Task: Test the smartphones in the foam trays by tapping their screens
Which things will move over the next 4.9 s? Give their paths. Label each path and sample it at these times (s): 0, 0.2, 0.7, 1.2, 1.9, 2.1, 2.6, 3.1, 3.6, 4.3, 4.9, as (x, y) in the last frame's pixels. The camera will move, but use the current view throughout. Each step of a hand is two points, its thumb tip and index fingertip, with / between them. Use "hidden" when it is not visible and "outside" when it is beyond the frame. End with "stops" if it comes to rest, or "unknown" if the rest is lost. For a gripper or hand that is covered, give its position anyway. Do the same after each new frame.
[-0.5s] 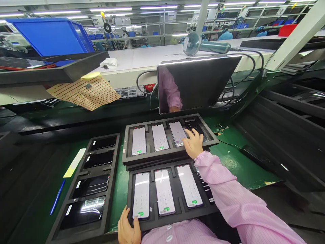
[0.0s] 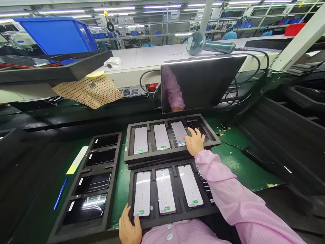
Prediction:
right hand: (187, 137)/(183, 144) (182, 139)/(178, 142) (186, 139)/(182, 143) (185, 140)/(181, 144) (202, 209)/(196, 208) (194, 211)/(190, 200) (194, 208)/(191, 200) (194, 203)/(190, 195) (200, 204)/(196, 200) (197, 206)/(193, 201) (166, 153)/(163, 148)

